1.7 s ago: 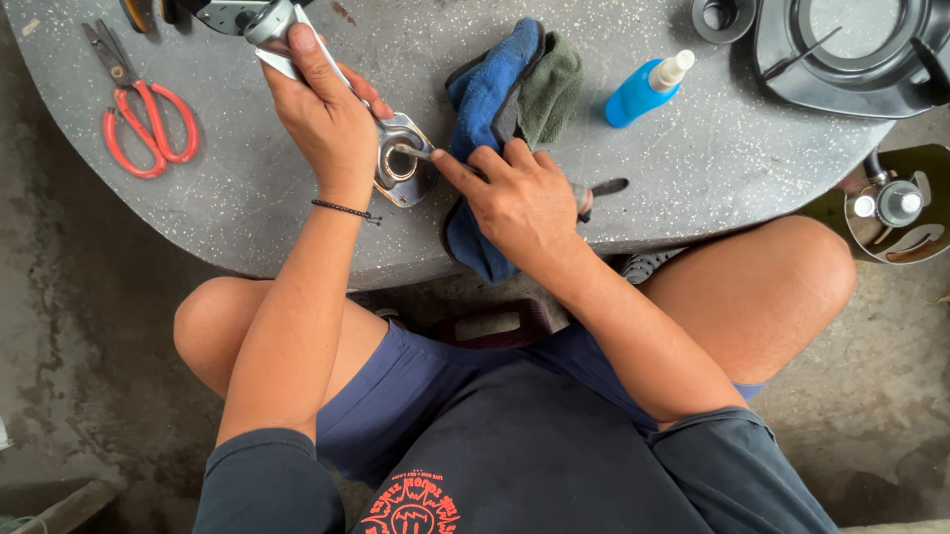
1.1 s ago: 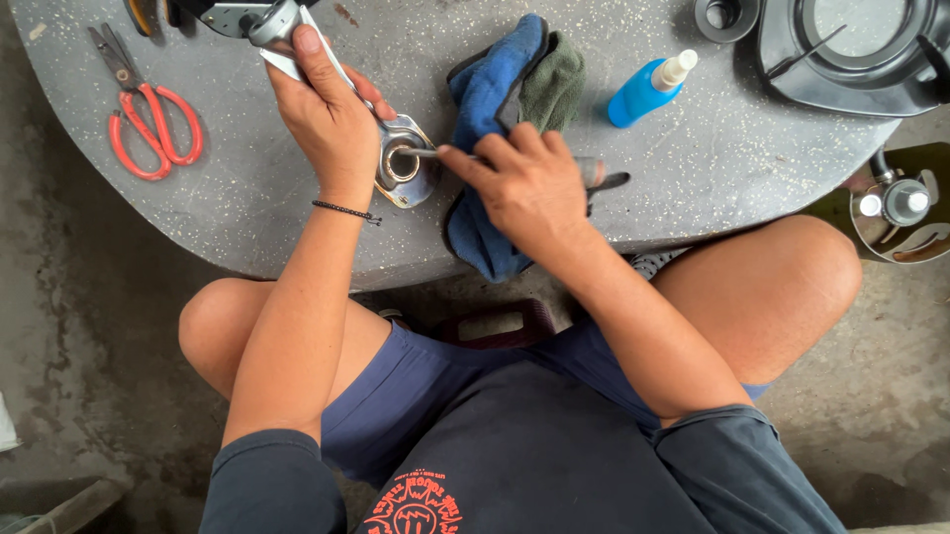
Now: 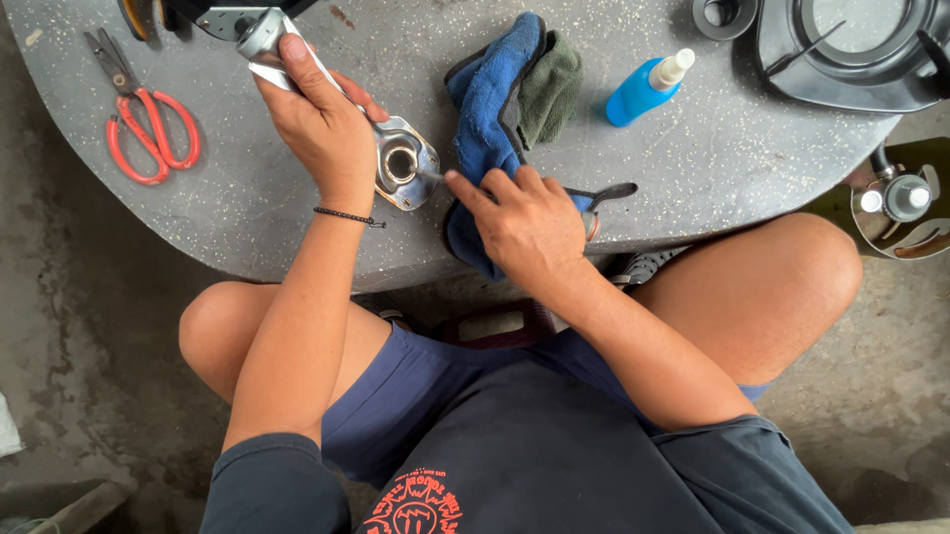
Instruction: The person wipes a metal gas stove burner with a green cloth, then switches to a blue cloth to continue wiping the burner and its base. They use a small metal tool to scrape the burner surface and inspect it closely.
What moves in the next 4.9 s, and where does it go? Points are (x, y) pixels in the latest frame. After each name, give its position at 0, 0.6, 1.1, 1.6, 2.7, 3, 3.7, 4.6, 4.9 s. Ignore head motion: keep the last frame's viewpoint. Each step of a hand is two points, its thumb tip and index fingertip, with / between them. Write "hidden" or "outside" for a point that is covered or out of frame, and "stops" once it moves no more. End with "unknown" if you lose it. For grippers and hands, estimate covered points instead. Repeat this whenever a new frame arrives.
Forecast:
small metal scraping tool: (450, 181) (448, 187) (448, 187) (446, 191) (448, 189) (450, 184) (433, 191) (435, 184) (433, 183)

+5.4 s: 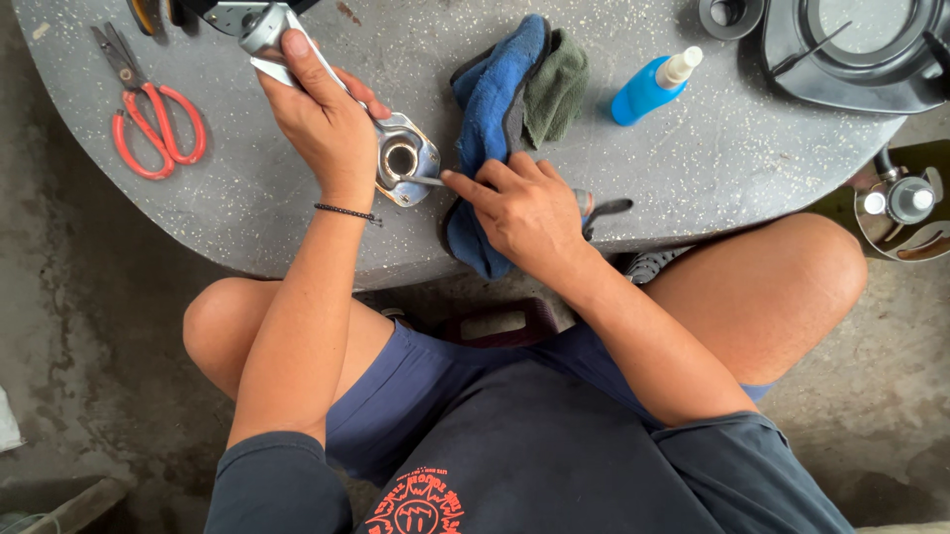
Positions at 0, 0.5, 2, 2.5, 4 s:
silver metal stove burner: (364, 114) (364, 113) (364, 112) (360, 112) (331, 100)
small metal scraping tool: (444, 182) (457, 171) (451, 161) (453, 162) (534, 116)
left hand: (299, 42)/(309, 40) (305, 42)/(315, 42) (288, 46)/(305, 47) (290, 44)/(306, 50) (240, 39)/(268, 28)
right hand: (474, 202)/(442, 173) (487, 193)/(460, 167) (475, 184)/(453, 151) (478, 183)/(454, 150) (532, 127)/(537, 104)

